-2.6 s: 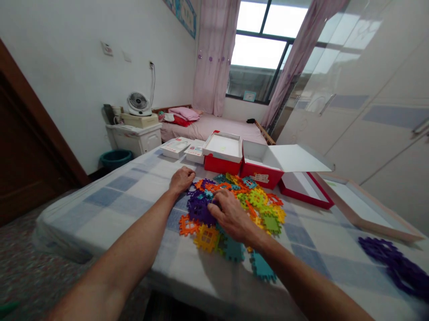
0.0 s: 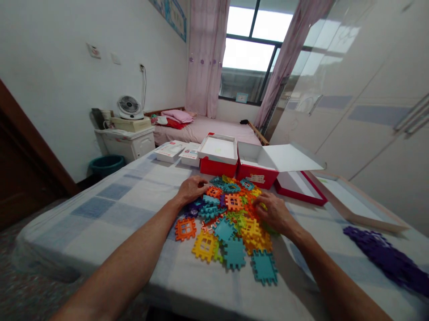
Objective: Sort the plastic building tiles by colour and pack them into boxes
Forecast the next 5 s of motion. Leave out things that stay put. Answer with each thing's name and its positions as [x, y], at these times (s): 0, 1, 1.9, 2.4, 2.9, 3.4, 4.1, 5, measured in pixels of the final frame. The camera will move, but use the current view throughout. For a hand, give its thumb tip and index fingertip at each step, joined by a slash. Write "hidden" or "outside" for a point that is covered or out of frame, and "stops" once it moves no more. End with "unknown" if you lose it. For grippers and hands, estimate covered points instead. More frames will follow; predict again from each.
small bunch of purple tiles: [222, 202] [239, 206] [238, 211] [239, 213] [249, 205] [248, 202] [253, 196] [195, 195]
left hand: [210, 186]/[208, 186] [218, 186]/[223, 184] [232, 213]/[235, 200] [229, 206]/[234, 203] [223, 191]/[226, 190] [202, 181]/[206, 179] [197, 179]/[202, 176] [191, 175]/[195, 171]
right hand: [257, 204]/[253, 207] [237, 209]/[236, 203] [246, 207]/[241, 207] [246, 208]/[241, 207] [254, 200]/[252, 205] [257, 199]/[253, 198] [253, 195]/[255, 194] [194, 194]/[196, 194]

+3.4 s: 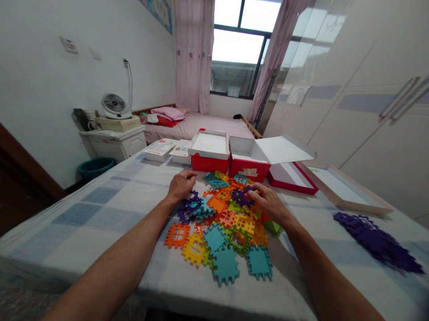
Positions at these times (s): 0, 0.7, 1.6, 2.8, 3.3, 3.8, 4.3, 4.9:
small bunch of purple tiles: [243, 196] [245, 191] [185, 194] [345, 222] [334, 226] [334, 226] [334, 226] hidden
purple window tile: [185, 214] [185, 214] [185, 214] [185, 214] [185, 214] [177, 216] [226, 189] [343, 225]
left hand: [194, 178]/[198, 176] [189, 176]/[194, 173] [183, 173]/[187, 169] [184, 176]/[187, 172] [183, 175]/[188, 171] [184, 174]/[188, 171] [185, 175]/[188, 172] [188, 178]/[190, 176]
right hand: [250, 192]/[246, 192] [245, 189]/[247, 188] [186, 193]/[189, 192] [358, 216]/[356, 210] [224, 202]/[219, 192] [180, 218]/[180, 212] [229, 184]/[225, 183] [343, 223]/[343, 213]

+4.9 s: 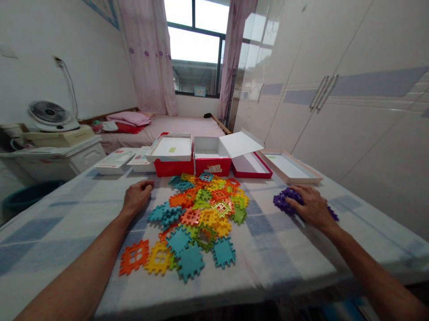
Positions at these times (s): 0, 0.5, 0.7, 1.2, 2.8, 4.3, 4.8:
pile of mixed-colour tiles: [198, 217] [198, 217] [202, 215] [202, 202] [200, 210] stops
stack of orange tiles: hidden hidden hidden hidden [237, 180] [224, 192] [234, 179]
left hand: [151, 186]/[155, 184] [164, 212]/[165, 193] [154, 283]/[165, 225] [186, 236]/[187, 200] [159, 187]/[160, 184] stops
right hand: [288, 197]/[289, 188] [265, 207]/[263, 191] [237, 268]/[225, 218] [211, 235]/[210, 198] [237, 181]/[238, 179] [224, 192]/[223, 191] [231, 181]/[230, 176]

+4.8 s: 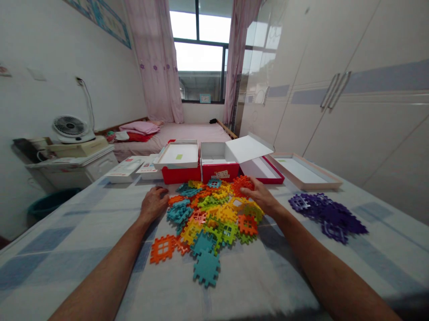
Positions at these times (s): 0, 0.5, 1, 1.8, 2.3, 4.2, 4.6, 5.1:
pile of purple tiles: [328, 215] [328, 215] [328, 215] [328, 215] [328, 215] [314, 209] [312, 211] [303, 209]
stack of orange tiles: [243, 186] [248, 223] [247, 229] [249, 230] [249, 232] [372, 215] stops
right hand: [240, 189]/[238, 183] [252, 229]/[244, 221] [254, 237]/[246, 228] [254, 240]/[247, 220] [257, 243]/[249, 215] [328, 208]/[326, 206] [347, 207]/[344, 204] [311, 190]/[311, 189]

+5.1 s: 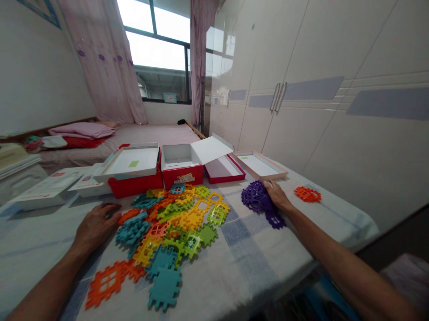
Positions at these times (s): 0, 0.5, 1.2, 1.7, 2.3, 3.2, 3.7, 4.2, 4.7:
right hand: [265, 182]/[267, 180] [258, 205]/[262, 190] [173, 235]/[168, 228] [192, 229]/[185, 226] [156, 234]/[163, 225] [183, 186]/[182, 189] [182, 187]/[183, 188] [176, 195]/[176, 191] [176, 186]/[179, 189]

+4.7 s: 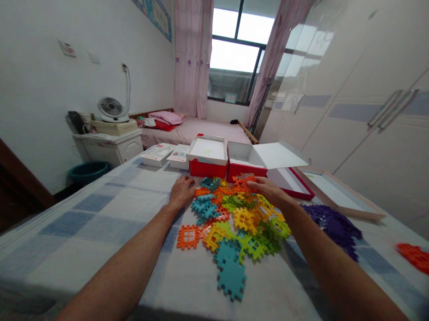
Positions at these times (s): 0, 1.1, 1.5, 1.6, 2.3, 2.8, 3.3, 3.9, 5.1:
bunch of orange tiles: [244, 185] [229, 193] [226, 197] [226, 197] [231, 203] [259, 192] outside [410, 247] [410, 247]
orange tile: hidden hidden hidden hidden hidden hidden hidden [212, 200] [232, 205]
left hand: [193, 186]/[194, 183] [193, 187]/[194, 183] [193, 186]/[195, 183] [194, 186]/[195, 183] [193, 187]/[194, 183] [193, 186]/[193, 184] [193, 187]/[192, 186] [193, 187]/[194, 183] [202, 176]/[203, 181]
right hand: [246, 182]/[244, 186] [227, 191]/[225, 186] [228, 195]/[224, 190] [229, 197]/[225, 191] [228, 212]/[225, 188] [245, 201]/[249, 183] [393, 234]/[411, 229] [352, 206]/[351, 201] [238, 203]/[233, 203]

